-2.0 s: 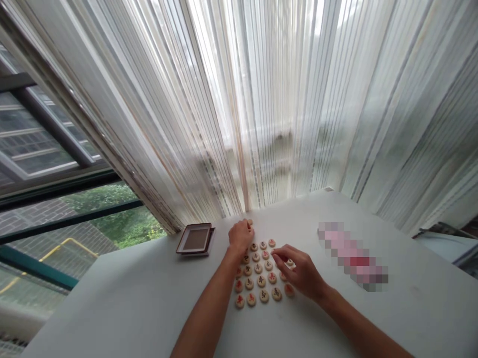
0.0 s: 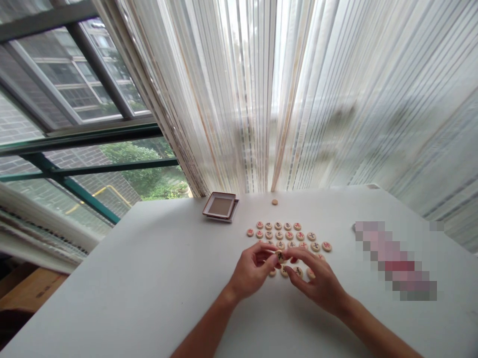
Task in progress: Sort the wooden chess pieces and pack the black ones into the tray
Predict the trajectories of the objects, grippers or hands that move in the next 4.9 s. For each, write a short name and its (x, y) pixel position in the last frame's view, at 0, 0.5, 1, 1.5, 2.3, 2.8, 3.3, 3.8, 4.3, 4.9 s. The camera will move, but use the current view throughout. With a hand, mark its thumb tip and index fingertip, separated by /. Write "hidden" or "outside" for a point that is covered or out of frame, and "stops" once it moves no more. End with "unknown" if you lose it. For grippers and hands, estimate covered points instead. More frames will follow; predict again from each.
round wooden chess piece: (280, 256) (275, 249) (282, 255) (284, 256) (289, 262) (284, 257) (283, 265) (284, 259) (285, 262) (285, 264)
left hand: (280, 257)/(279, 251) (274, 250)/(273, 244) (284, 262)/(283, 248) (284, 264)/(285, 249) (287, 271)/(289, 256) (284, 263)/(283, 254) (283, 261)/(278, 260) (284, 265)/(281, 256) (287, 270)/(286, 258) (287, 273)/(288, 260)
right hand: (290, 267)/(284, 254) (291, 263)/(285, 251) (291, 261)/(284, 250) (291, 262)/(284, 250) (292, 258)/(291, 260) (289, 265)/(286, 257) (287, 272)/(284, 263) (287, 269)/(286, 258) (287, 267)/(287, 260) (290, 263)/(290, 263)

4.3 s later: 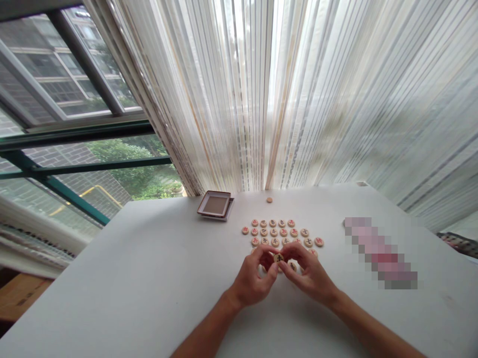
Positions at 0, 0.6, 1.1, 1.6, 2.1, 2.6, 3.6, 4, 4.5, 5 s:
left hand: (280, 265)/(280, 254) (281, 269)/(281, 256) (279, 264)/(279, 252) (279, 259)/(275, 252) (280, 260)/(272, 256) (274, 254)/(273, 258) (281, 268)/(280, 254) (282, 270)/(282, 257) (280, 265)/(279, 252) (277, 258)/(275, 254)

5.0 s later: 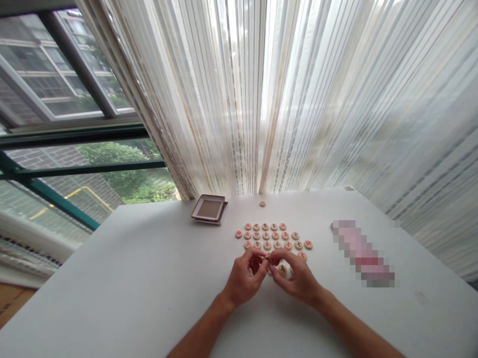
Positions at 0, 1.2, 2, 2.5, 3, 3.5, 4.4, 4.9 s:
round wooden chess piece: (267, 258) (276, 301) (275, 303) (275, 302) stops
left hand: (269, 262)/(267, 258) (280, 312)/(280, 300) (277, 312)/(276, 296) (276, 308)/(277, 297) (274, 303)/(275, 299) (277, 310)/(278, 296) (276, 307)/(275, 293) (273, 300)/(274, 297)
right hand: (273, 269)/(271, 262) (282, 307)/(280, 303) (283, 308)/(279, 301) (281, 309)/(277, 301) (278, 314)/(271, 300) (280, 306)/(276, 299) (280, 311)/(276, 296) (278, 313)/(273, 301)

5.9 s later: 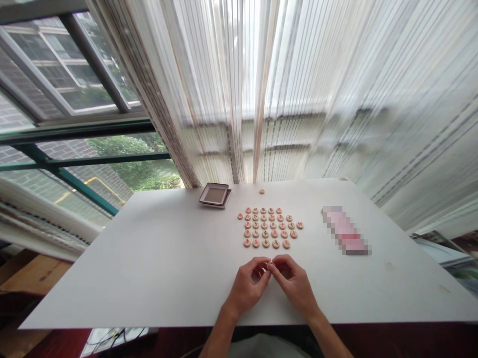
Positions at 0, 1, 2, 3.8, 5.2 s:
round wooden chess piece: (268, 265) (245, 235) (240, 217) stops
round wooden chess piece: (262, 192) (262, 192) (262, 192) hidden (264, 261)
left hand: (271, 271)/(272, 262) (247, 238)/(247, 235) (237, 220)/(240, 213) (238, 221)/(241, 216) (263, 267)/(266, 259)

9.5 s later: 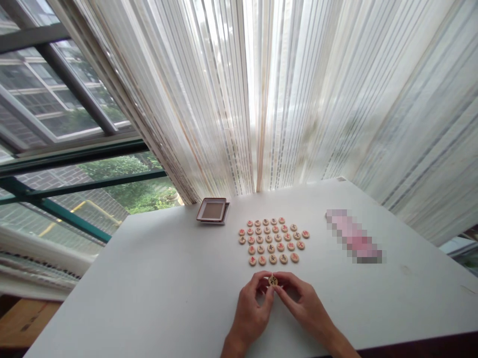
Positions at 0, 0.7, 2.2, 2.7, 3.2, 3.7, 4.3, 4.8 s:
round wooden chess piece: (273, 281) (275, 286) (272, 280) (275, 284) (275, 280) (272, 285) (267, 289) (252, 266)
left hand: (274, 287)/(274, 275) (277, 295)/(277, 283) (273, 288)/(272, 273) (277, 294)/(278, 282) (275, 289)/(275, 276) (270, 284)/(273, 280) (274, 285)/(269, 284) (251, 265)/(252, 261)
right hand: (278, 286)/(272, 277) (278, 284)/(278, 285) (278, 285)/(274, 277) (276, 285)/(279, 285) (279, 285)/(276, 278) (278, 289)/(273, 281) (279, 291)/(274, 290) (279, 292)/(278, 294)

